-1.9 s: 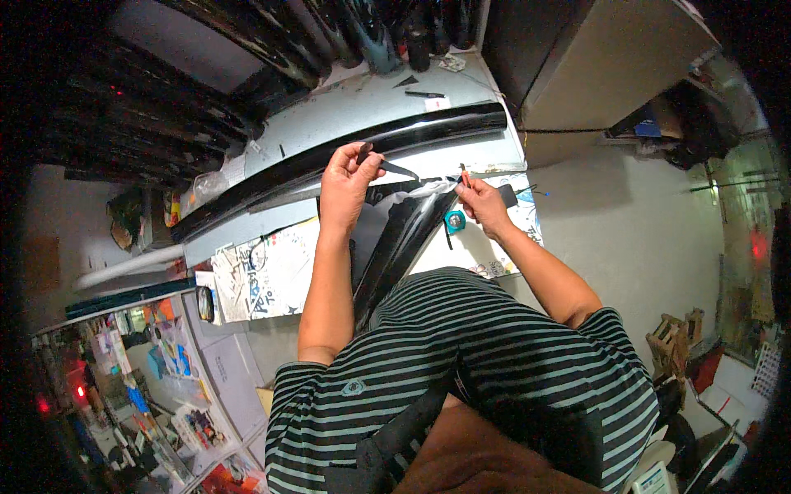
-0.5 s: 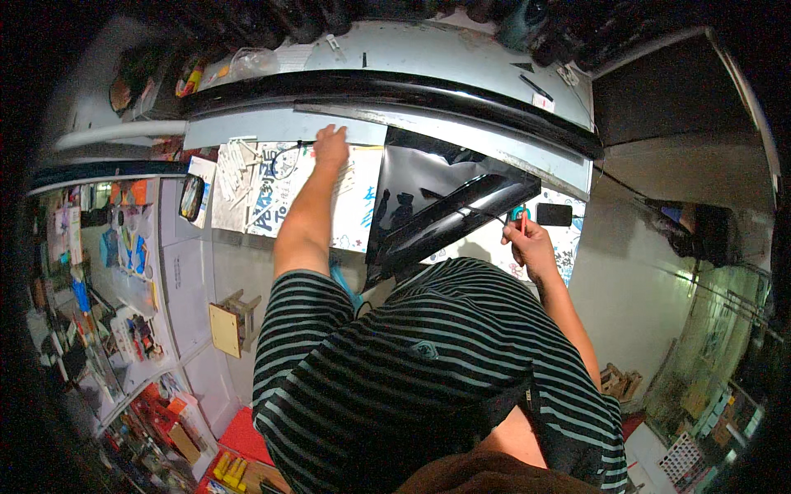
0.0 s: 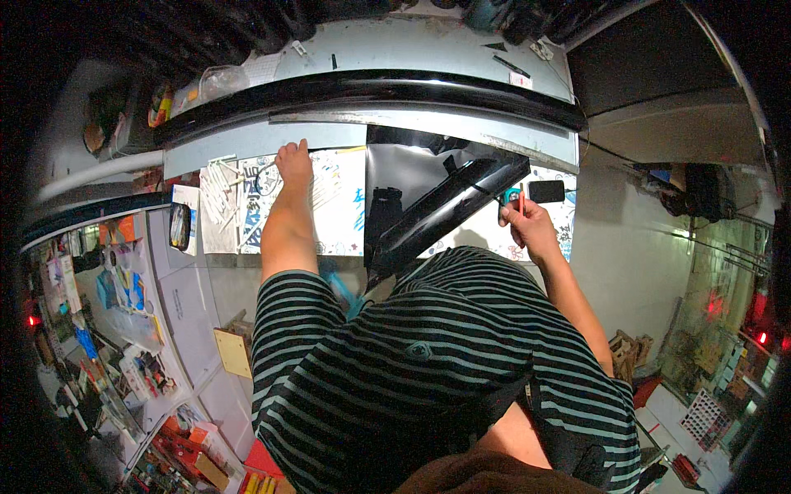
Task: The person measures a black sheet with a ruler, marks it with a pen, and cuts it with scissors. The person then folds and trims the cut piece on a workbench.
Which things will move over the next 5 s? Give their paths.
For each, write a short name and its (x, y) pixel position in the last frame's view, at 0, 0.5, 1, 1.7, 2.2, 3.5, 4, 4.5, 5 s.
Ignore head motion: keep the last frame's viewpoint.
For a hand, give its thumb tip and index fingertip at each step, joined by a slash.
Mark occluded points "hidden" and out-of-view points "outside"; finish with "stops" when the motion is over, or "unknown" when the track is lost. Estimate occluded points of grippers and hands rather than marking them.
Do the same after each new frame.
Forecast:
red utility knife: (520, 204) (518, 194) (528, 172) (570, 176) (549, 202) (569, 188) (583, 182) (571, 177) (584, 173)
thin black film strips: (482, 191) (478, 189) (503, 169) (542, 177) (528, 186) (545, 176) (547, 189) (548, 177) (540, 176)
left hand: (305, 154)/(303, 149) (320, 136)/(315, 137) (502, 175)/(496, 176) (547, 182)/(543, 177) (527, 146)/(520, 139) (533, 184)/(542, 171) (557, 205)/(564, 188) (552, 182)/(553, 157) (535, 162)/(528, 140)
right hand: (504, 210)/(505, 215) (500, 203)/(501, 210) (512, 184)/(509, 186) (555, 183)/(546, 181) (537, 221)/(523, 203) (553, 199)/(552, 185) (564, 188)/(556, 182) (569, 191)/(547, 172) (565, 184)/(561, 169)

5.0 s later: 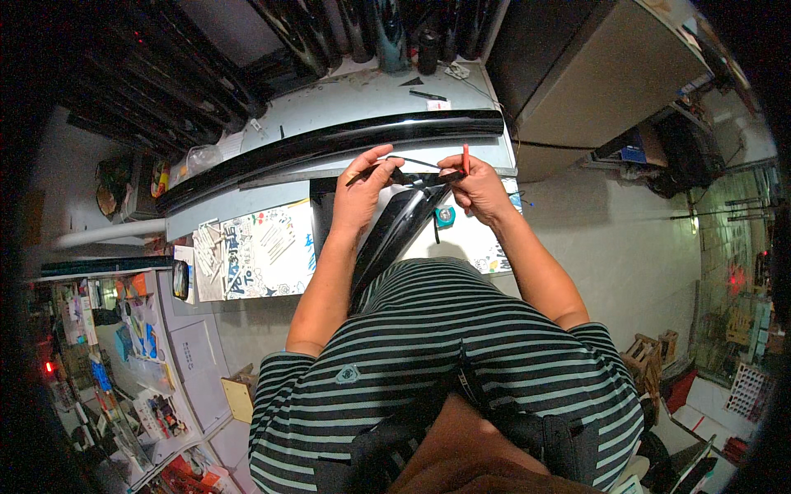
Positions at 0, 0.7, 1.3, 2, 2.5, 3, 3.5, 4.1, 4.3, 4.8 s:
red utility knife: (466, 159) (434, 170) (451, 167) (450, 174) (435, 188) (397, 249) (470, 345) (534, 391) (545, 403) (544, 441)
thin black film strips: (414, 175) (412, 171) (417, 190) (436, 190) (428, 193) (404, 260) (455, 351) (530, 392) (546, 406) (550, 441)
left hand: (393, 163)/(391, 148) (412, 161)/(406, 145) (426, 201)/(435, 196) (428, 204)/(440, 206) (415, 208)/(423, 212) (394, 277)/(382, 273) (450, 362)/(453, 349) (539, 403)/(535, 395) (548, 425)/(541, 410) (537, 455)/(529, 441)
right hand: (446, 176)/(442, 164) (412, 187)/(407, 162) (430, 178)/(426, 178) (440, 178)/(440, 180) (424, 196)/(426, 198) (392, 268)/(395, 270) (455, 349)/(452, 348) (533, 393)/(532, 385) (542, 405)/(541, 400) (539, 438)/(538, 439)

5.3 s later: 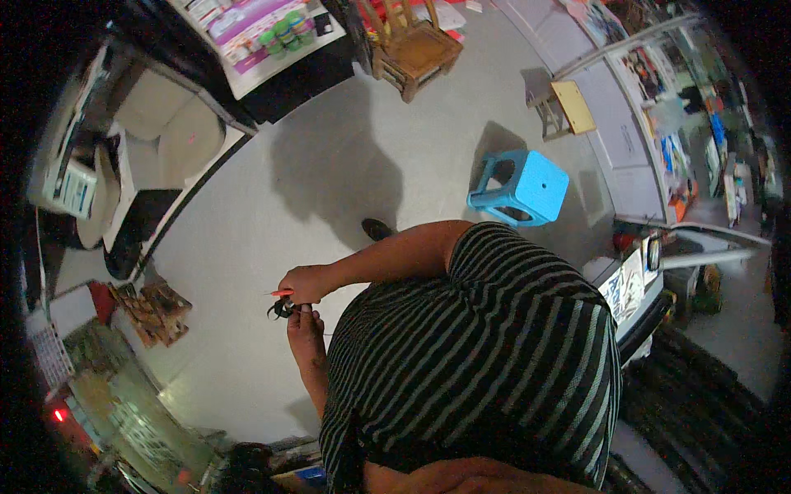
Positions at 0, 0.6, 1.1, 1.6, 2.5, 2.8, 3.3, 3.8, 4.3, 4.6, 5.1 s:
red utility knife: (283, 293) (323, 171) (421, 189) (547, 243) (582, 334) (575, 333) (562, 347) (519, 400) (508, 399) (506, 391) (503, 394)
thin black film strips: (283, 308) (300, 181) (411, 186) (543, 227) hidden hidden hidden hidden hidden hidden hidden
left hand: (306, 305)/(308, 304) (299, 201)/(309, 198) (415, 189)/(422, 197) (542, 227)/(540, 231) (570, 264)/(566, 265) (569, 261)/(566, 263) (558, 253)/(553, 252) (537, 302)/(535, 292) (585, 307)/(589, 300) (609, 309)/(611, 304) (605, 291)/(613, 275)
right hand: (296, 300)/(296, 301) (314, 191)/(313, 193) (410, 198)/(408, 191) (540, 239)/(532, 236) (584, 322)/(579, 319) (578, 322)/(573, 318) (567, 340)/(561, 339) (518, 399)/(519, 403) (511, 393)/(503, 394) (510, 385)/(502, 385) (505, 386)/(500, 389)

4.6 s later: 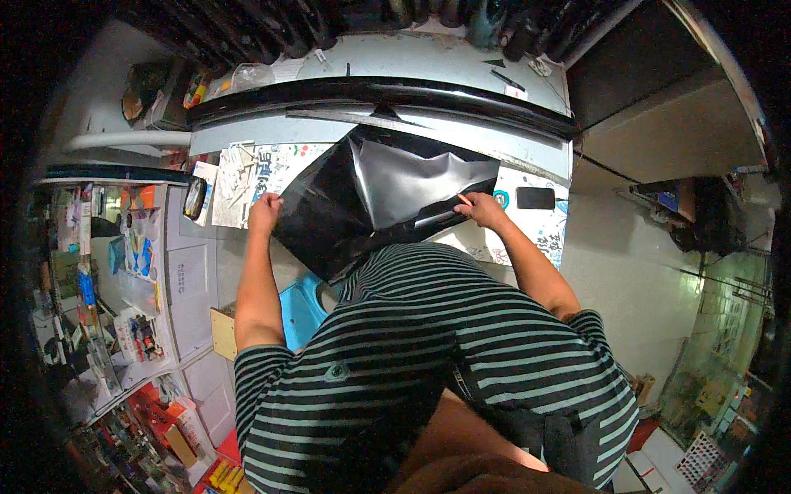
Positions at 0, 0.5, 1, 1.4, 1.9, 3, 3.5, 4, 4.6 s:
red utility knife: (465, 200) (471, 220) (447, 173) (453, 149) (493, 191) (503, 221) (504, 210) (481, 210) (497, 220)
black film sheet: (377, 195) (380, 197) (352, 207) (312, 183) (330, 189) (278, 196) (273, 201) (278, 196) (274, 187)
left hand: (281, 201)/(276, 200) (277, 208)/(261, 215) (314, 258)/(317, 261) (265, 231)/(266, 230) (249, 223)/(250, 221) (219, 195)/(200, 191) (330, 224)/(308, 213) (290, 248)/(296, 246) (330, 244)/(334, 256)
right hand: (455, 208)/(462, 206) (462, 231)/(471, 230) (432, 186)/(438, 183) (433, 166)/(438, 162) (476, 204)/(481, 204) (493, 228)/(497, 232) (492, 212)/(494, 214) (477, 205)/(480, 220) (487, 224)/(490, 226)

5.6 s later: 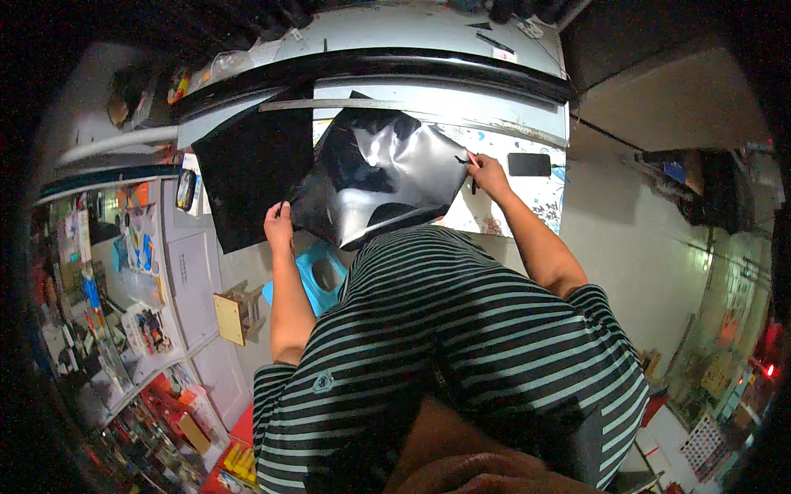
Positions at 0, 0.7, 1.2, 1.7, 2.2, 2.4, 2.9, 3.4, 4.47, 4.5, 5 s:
red utility knife: (473, 159) (464, 146) (472, 154) (464, 149) (470, 114) (464, 111) (404, 100) (369, 96) (367, 99) (367, 98) (375, 100)
black film sheet: (381, 173) (378, 176) (386, 176) (392, 174) (403, 170) stops
long metal ruler: (420, 115) (420, 115) (420, 115) (420, 115) (420, 115) (420, 115) (395, 107) (394, 111) (412, 118) stops
left hand: (287, 203)/(282, 203) (324, 225)/(329, 230) (344, 232)/(346, 251) (365, 247)/(365, 263) (364, 150)/(353, 148) (372, 125)/(352, 112) (375, 110)/(364, 110) (370, 113)/(364, 107) stops
right hand: (468, 168)/(472, 165) (462, 157)/(468, 154) (470, 163)/(477, 159) (462, 157)/(467, 152) (470, 120)/(472, 114) (465, 118)/(471, 113) (408, 106)/(413, 101) (373, 98)/(378, 95) (371, 101)/(375, 99) (371, 100)/(375, 99) (380, 98)/(385, 98)

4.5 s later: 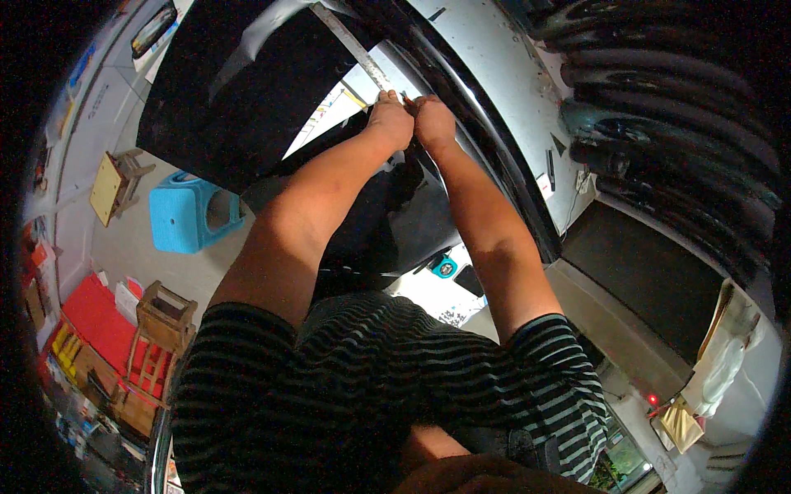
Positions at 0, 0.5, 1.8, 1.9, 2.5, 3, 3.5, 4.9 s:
red utility knife: (409, 103) (414, 111) (456, 158) (464, 172) (473, 223) (469, 244) (491, 240) (442, 212)
black film sheet: (383, 212) (383, 212) (383, 212) (383, 212) (373, 207) (399, 226) (577, 379) (340, 191)
left hand: (397, 131)/(395, 112) (398, 128)/(400, 107) (397, 127)/(396, 102) (399, 126)/(396, 100) (359, 120)/(341, 113) (368, 124)/(349, 109) (447, 144)/(429, 101) (256, 120)/(243, 119)
right hand: (411, 109)/(415, 110) (421, 116)/(423, 118) (454, 167)/(460, 166) (464, 184)/(468, 182) (470, 233)/(476, 231) (468, 250)/(471, 250) (481, 237)/(484, 230) (431, 219)/(432, 218)

